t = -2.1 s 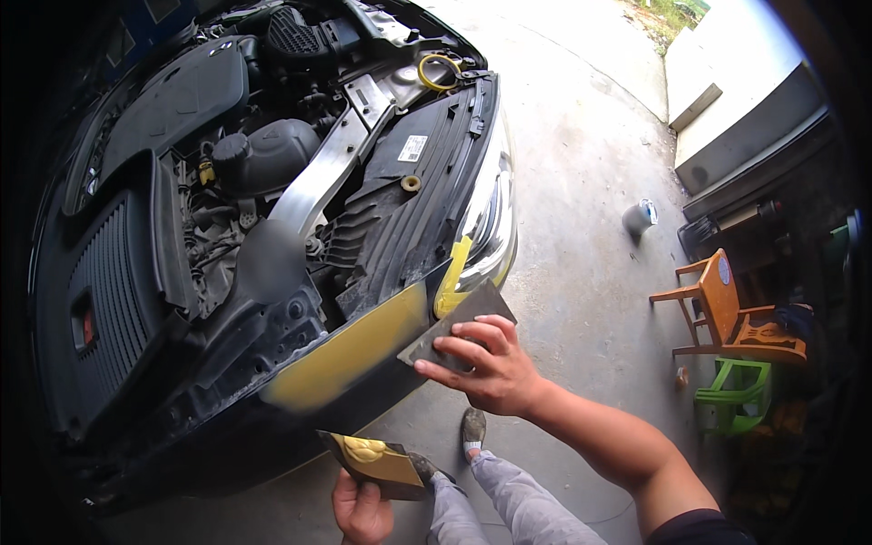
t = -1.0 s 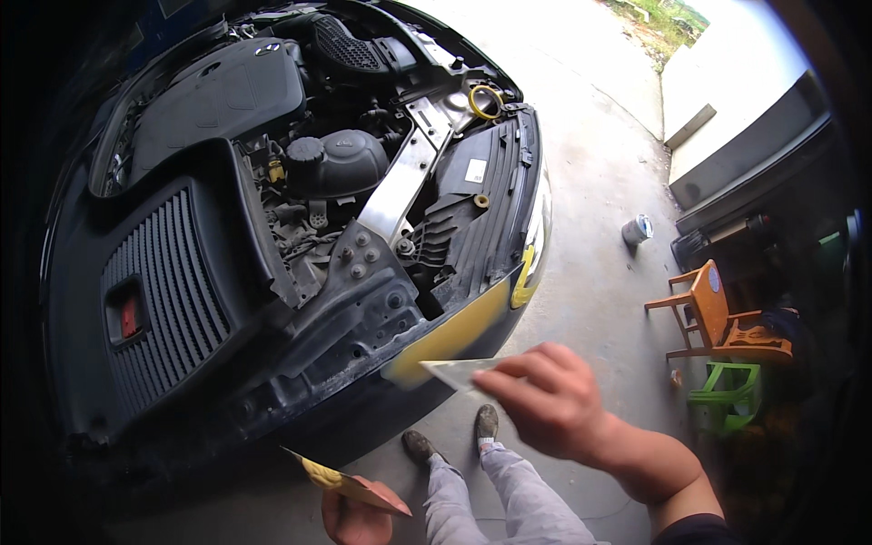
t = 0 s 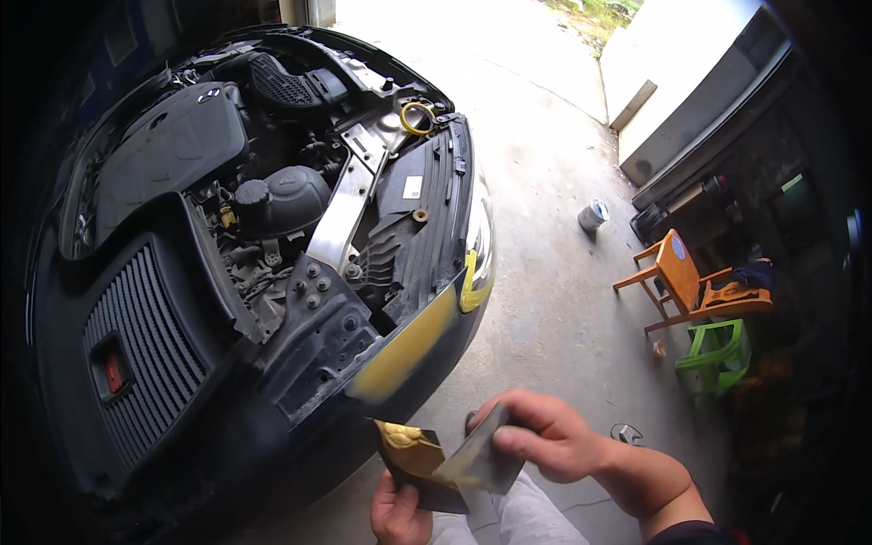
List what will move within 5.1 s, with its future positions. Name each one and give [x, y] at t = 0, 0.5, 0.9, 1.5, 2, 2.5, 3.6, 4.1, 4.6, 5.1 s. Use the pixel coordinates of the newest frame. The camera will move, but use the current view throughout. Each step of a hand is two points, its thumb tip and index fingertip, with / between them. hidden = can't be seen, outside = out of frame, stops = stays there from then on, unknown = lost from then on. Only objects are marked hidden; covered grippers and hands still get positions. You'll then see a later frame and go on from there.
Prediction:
metal putty plate with yellow filler: [416, 463] [439, 459] [570, 462] [721, 486] hidden hidden outside [412, 508] [396, 495] [371, 489]
flat metal putty scraper: [482, 455] [544, 427] [616, 442] [705, 485] hidden hidden outside [391, 536] [387, 527] [378, 519]
left hand: [410, 486]/[408, 455] [432, 482]/[429, 452] [550, 500]/[560, 479] [714, 525]/[709, 517] unknown
right hand: [496, 436]/[479, 423] [554, 414]/[545, 415] [628, 429]/[621, 413] [706, 481]/[716, 466] unknown

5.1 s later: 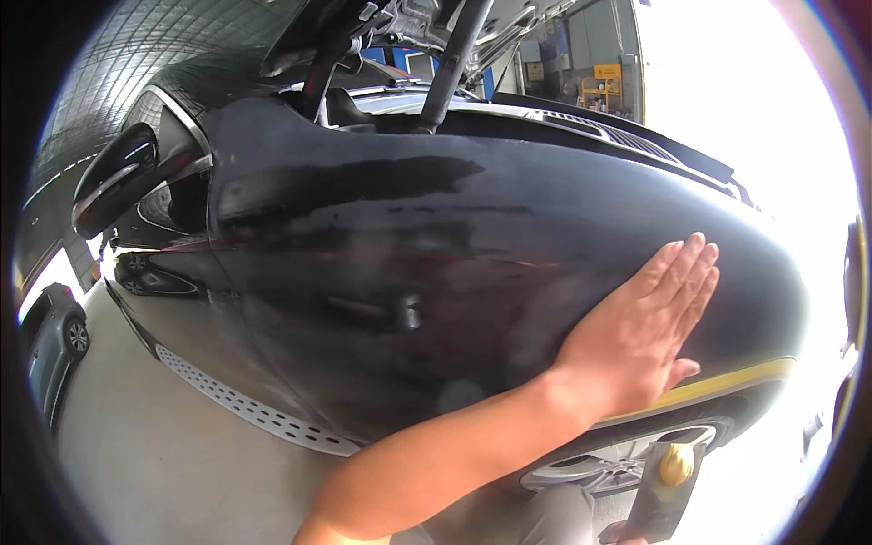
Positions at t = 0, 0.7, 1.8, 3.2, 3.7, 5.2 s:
metal putty plate with yellow filler: [666, 490] [654, 524] [685, 507] [702, 502] [720, 503] [757, 443]
flat metal putty scraper: outside [610, 528] hidden hidden hidden [790, 448]
left hand: [697, 370]/[711, 269] [645, 396]/[657, 307] [749, 372]/[764, 292] [763, 349]/[767, 261] [769, 377]/[791, 306] [746, 456]/[745, 458]
right hand: outside outside outside outside outside/[700, 544] [778, 476]/[786, 468]

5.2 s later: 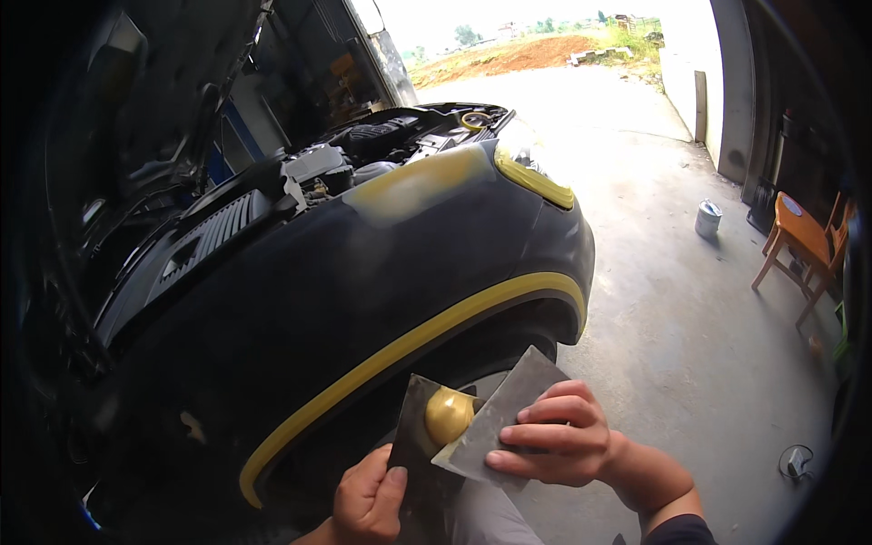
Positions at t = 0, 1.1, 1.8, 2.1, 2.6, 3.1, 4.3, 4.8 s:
metal putty plate with yellow filler: [431, 436] [258, 356] [268, 361] [270, 370] [285, 344] [435, 455] [375, 524] [367, 531]
flat metal putty scraper: [504, 420] [480, 245] [489, 221] [462, 219] [510, 221] [529, 360] [543, 325] [366, 531]
left hand: [391, 467]/[412, 460] [247, 395]/[230, 371] [254, 395]/[234, 377] [256, 403]/[238, 384] [256, 373]/[264, 340] [396, 463]/[405, 455] outside/[359, 533] outside
right hand: [513, 453]/[490, 459] [515, 266]/[472, 254] [519, 255]/[459, 243] [503, 250]/[438, 236] [555, 246]/[510, 223] [552, 389]/[546, 334] [574, 325]/[565, 290] outside/[363, 544]

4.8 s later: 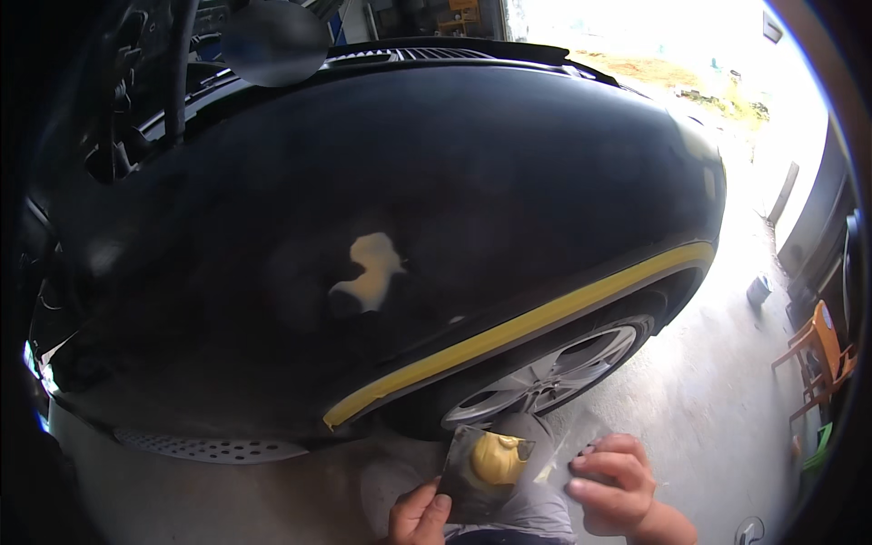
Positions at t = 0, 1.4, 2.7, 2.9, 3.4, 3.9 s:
metal putty plate with yellow filler: [486, 473] [404, 482] hidden hidden hidden hidden
flat metal putty scraper: [565, 466] [423, 268] [388, 324] [430, 366] [409, 275] [401, 289]
left hand: [447, 503]/[448, 490] [390, 508]/[384, 491] unknown
right hand: [578, 487]/[570, 484] [448, 331]/[355, 301] [391, 393]/[328, 341] [424, 426]/[368, 380] [432, 341]/[352, 304] [432, 350]/[340, 320]

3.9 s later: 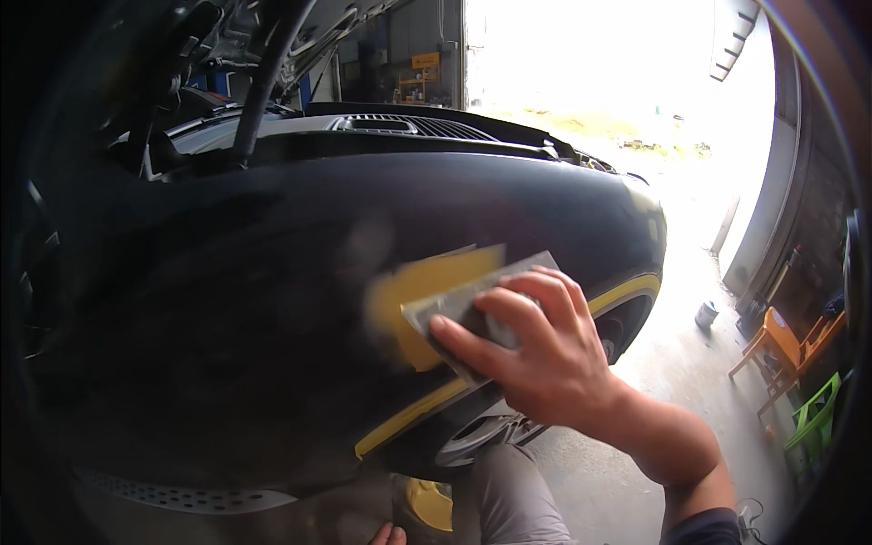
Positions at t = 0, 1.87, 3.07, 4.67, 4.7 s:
metal putty plate with yellow filler: hidden [384, 513] [398, 500] [410, 505] [411, 504]
flat metal putty scraper: [477, 308] [474, 483] [466, 378] [449, 334] [452, 344]
right hand: [490, 355]/[440, 330] [506, 485]/[485, 473] [473, 432]/[429, 405] [452, 382]/[404, 353] [457, 393]/[410, 366]

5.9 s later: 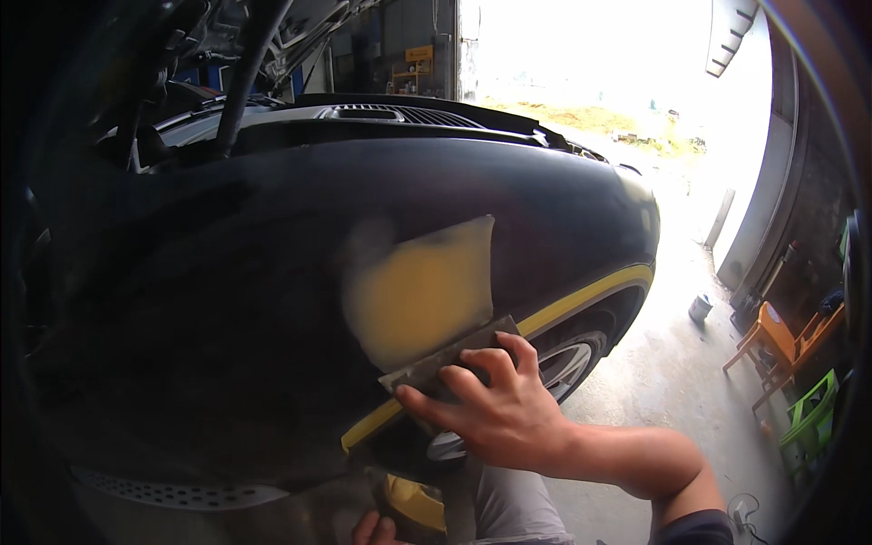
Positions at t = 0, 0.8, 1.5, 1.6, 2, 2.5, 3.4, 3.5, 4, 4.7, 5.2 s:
metal putty plate with yellow filler: [410, 503] [400, 489] [414, 500] [415, 499] [416, 500] [452, 497] [478, 505] [476, 507] [428, 510] [487, 473] [367, 497]
flat metal putty scraper: [451, 367] [477, 485] [540, 222] [534, 208] [536, 295] [500, 486] [500, 465] [505, 468] [459, 508] hidden hidden
left hand: [395, 525]/[387, 509] [381, 502]/[391, 479] [385, 522]/[394, 494] [389, 521]/[399, 496] [409, 523]/[400, 504] [424, 510]/[431, 495] [455, 534]/[451, 525] [454, 540]/[452, 529] [430, 542]/[425, 531] [407, 544]/[407, 544] [364, 540]/[365, 529]
right hand: [459, 416]/[409, 390] [513, 486]/[470, 471] [569, 261]/[544, 229] [551, 241]/[524, 209] [529, 343]/[495, 328] [519, 492]/[491, 481] [501, 477]/[489, 461] [507, 472]/[502, 463] [464, 511]/[454, 501] [486, 490]/[457, 469] [442, 492]/[432, 486]

